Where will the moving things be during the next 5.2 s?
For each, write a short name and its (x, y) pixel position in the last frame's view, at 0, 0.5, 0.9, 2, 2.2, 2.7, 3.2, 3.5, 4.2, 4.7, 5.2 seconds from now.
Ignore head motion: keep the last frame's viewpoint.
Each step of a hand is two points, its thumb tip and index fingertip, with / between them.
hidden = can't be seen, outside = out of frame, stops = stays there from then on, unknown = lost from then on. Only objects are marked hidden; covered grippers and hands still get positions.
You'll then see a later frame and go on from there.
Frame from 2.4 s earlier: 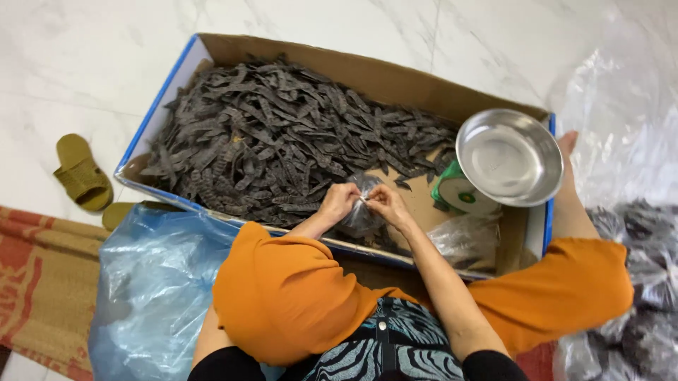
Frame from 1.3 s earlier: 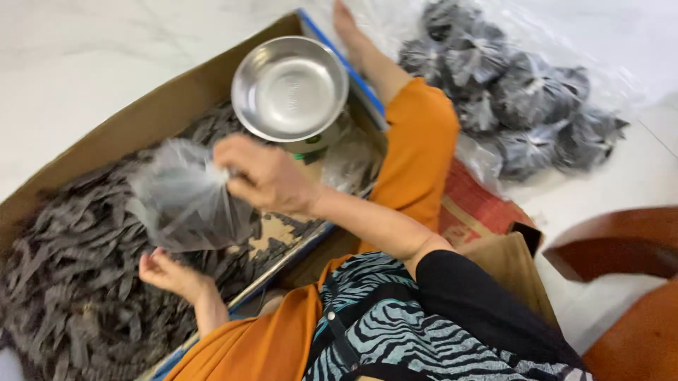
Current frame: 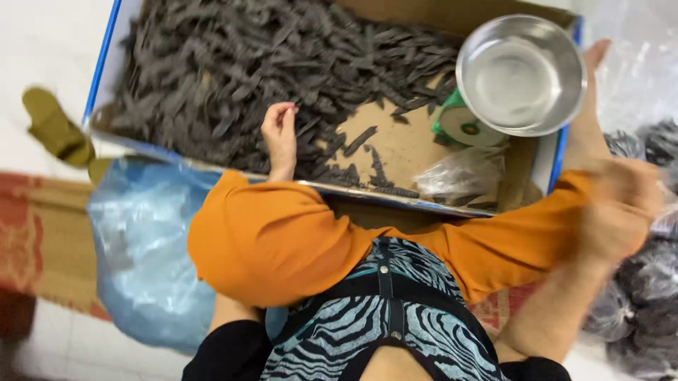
small clear open plastic bag: (460, 175) (386, 156) (270, 127) (284, 163) (288, 163) (300, 153) (282, 153) (278, 150) (242, 128) (212, 138) (184, 139)
left hand: (290, 110)/(292, 108) (232, 139)/(234, 136) (281, 161)/(233, 122) (250, 153)/(242, 145) (250, 156)/(257, 152) (274, 154)/(271, 142) (260, 164)/(260, 148) (250, 158)/(249, 147) (223, 158)/(215, 146) (197, 170)/(187, 159) (137, 155)/(138, 141)
right hand: (607, 181)/(635, 159) (384, 133)/(388, 130) (299, 111)/(297, 117) (315, 172)/(316, 162) (318, 180)/(325, 172) (301, 181)/(285, 159) (318, 141)/(314, 141) (409, 152)/(395, 128) (420, 147)/(424, 142) (296, 151)/(295, 143) (313, 144)/(301, 140)

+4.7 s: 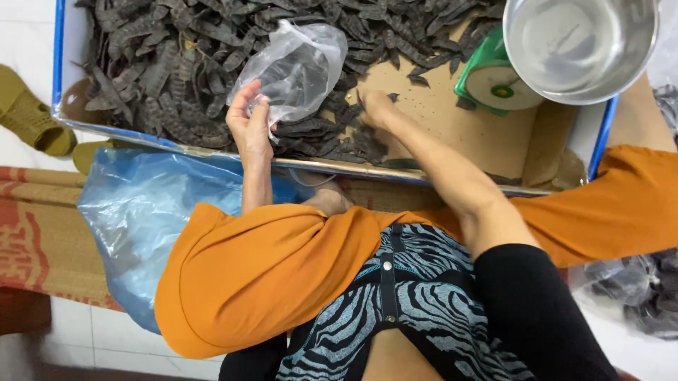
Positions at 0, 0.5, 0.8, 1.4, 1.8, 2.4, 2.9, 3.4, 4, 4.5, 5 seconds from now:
small clear open plastic bag: (295, 72) (273, 67) (302, 46) (369, 98) (371, 112) (360, 116) stops
left hand: (267, 102)/(260, 84) (220, 68)/(224, 51) (252, 76)/(255, 59) (332, 118)/(333, 103) (346, 126)/(333, 87) (347, 140)/(330, 88) (341, 131)/(326, 87) (337, 132)/(325, 91) stops
right hand: (364, 112)/(365, 102) (383, 111)/(373, 103) (362, 109)/(348, 98) (409, 160)/(407, 151) (405, 161)/(403, 151) (362, 130)/(355, 109) (425, 128)/(436, 121) (419, 61)/(419, 47) (405, 68)/(403, 43) (409, 26)/(404, 20) (425, 55)/(415, 35)

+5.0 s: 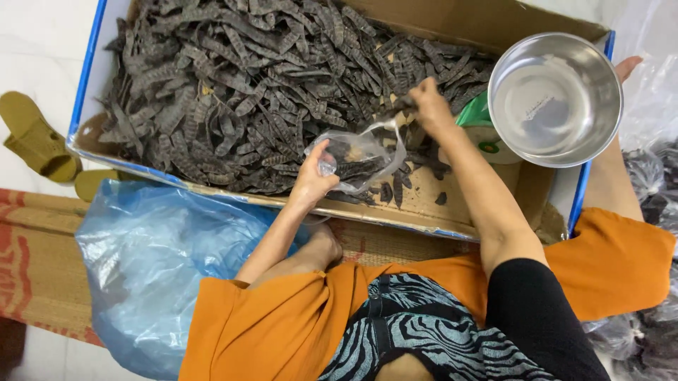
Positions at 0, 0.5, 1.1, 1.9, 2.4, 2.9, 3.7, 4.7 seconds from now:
small clear open plastic bag: (360, 159) (353, 161) (349, 160) (342, 151) (343, 152) (346, 152) (347, 158) (352, 150)
handful of dark dried pods: (408, 104) (387, 107) (346, 166) hidden hidden hidden hidden hidden
left hand: (336, 179)/(328, 142) (339, 181)/(331, 139) (340, 182)/(324, 135) (327, 176)/(309, 133) (327, 179)/(308, 136) (331, 179)/(316, 132) (330, 181)/(312, 128) (324, 173)/(317, 139)
right hand: (419, 111)/(410, 93) (370, 127)/(373, 124) (348, 181)/(335, 149) (422, 145)/(420, 136) (400, 157)/(403, 146) (411, 132)/(409, 126) (366, 139)/(375, 115) (443, 160)/(443, 160)

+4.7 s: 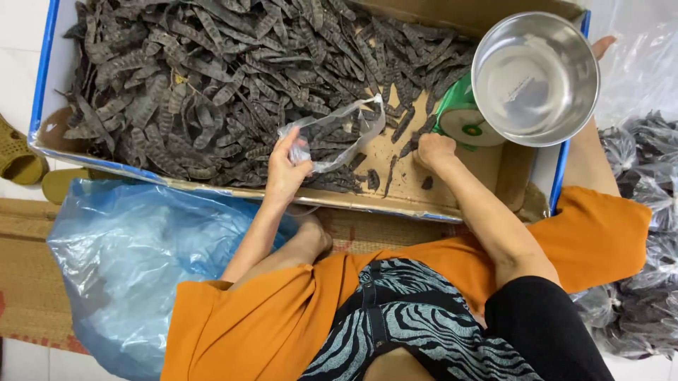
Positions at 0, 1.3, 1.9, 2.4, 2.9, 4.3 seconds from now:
handful of dark dried pods: hidden (394, 137) (374, 111) hidden hidden hidden
right hand: (426, 145)/(426, 145) (392, 118)/(393, 113) (368, 127)/(359, 121) (381, 116)/(376, 111) (403, 154)/(399, 146) (366, 95)/(388, 69)

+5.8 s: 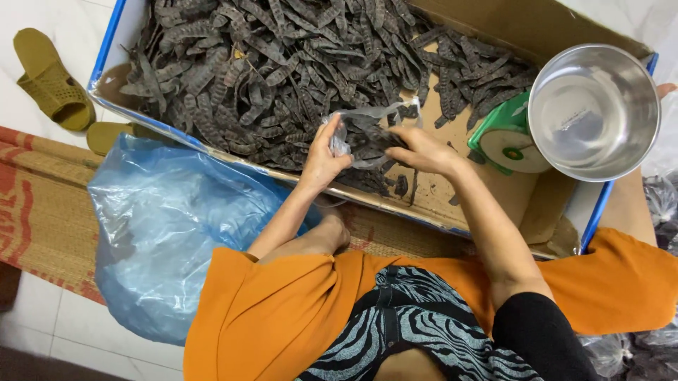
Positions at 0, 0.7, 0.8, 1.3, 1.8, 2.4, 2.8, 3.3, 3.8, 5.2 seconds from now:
small clear open plastic bag: (369, 140) (368, 133) (365, 139) (378, 167) (380, 173) (381, 168) (379, 164) (383, 170) (376, 167) (374, 169)
handful of dark dried pods: hidden hidden hidden hidden (304, 89) (363, 85) (400, 121) (363, 148) hidden hidden
left hand: (349, 157)/(338, 113) (344, 154)/(330, 114) (344, 150)/(330, 110) (352, 163)/(361, 135) (354, 170)/(362, 155) (351, 165)/(361, 135) (348, 163)/(351, 127) (356, 168)/(364, 128) (348, 159)/(360, 133) (348, 165)/(365, 144)
right hand: (388, 154)/(386, 144) (370, 152)/(349, 114) (382, 152)/(362, 109) (382, 153)/(379, 145) (289, 116)/(309, 87) (354, 81)/(356, 78) (394, 124)/(399, 118) (362, 153)/(366, 135) (370, 160)/(369, 149) (342, 71)/(346, 54)

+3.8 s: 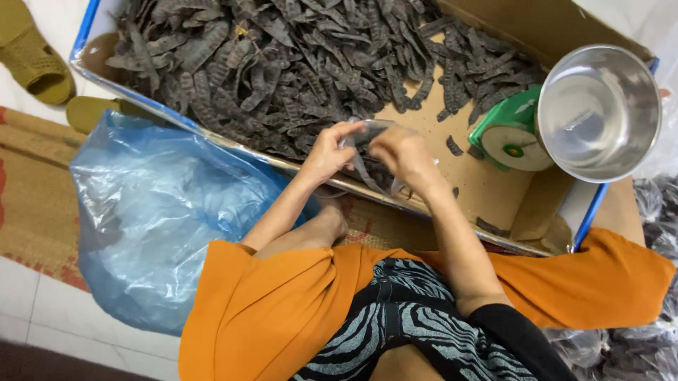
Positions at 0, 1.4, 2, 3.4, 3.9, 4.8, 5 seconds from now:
small clear open plastic bag: (379, 161) (377, 163) (382, 162) (378, 151) (380, 152) (398, 162) (396, 162)
left hand: (352, 151)/(365, 124) (351, 157)/(370, 137) (351, 157)/(370, 136) (354, 149)/(359, 113) (352, 141)/(361, 119) (368, 152)/(370, 148) (372, 168)/(366, 168)
right hand: (375, 154)/(374, 142) (346, 59)/(352, 41) (364, 49)/(363, 45) (380, 141)/(380, 132) (354, 155)/(353, 144) (426, 153)/(412, 140) (348, 101)/(350, 94)

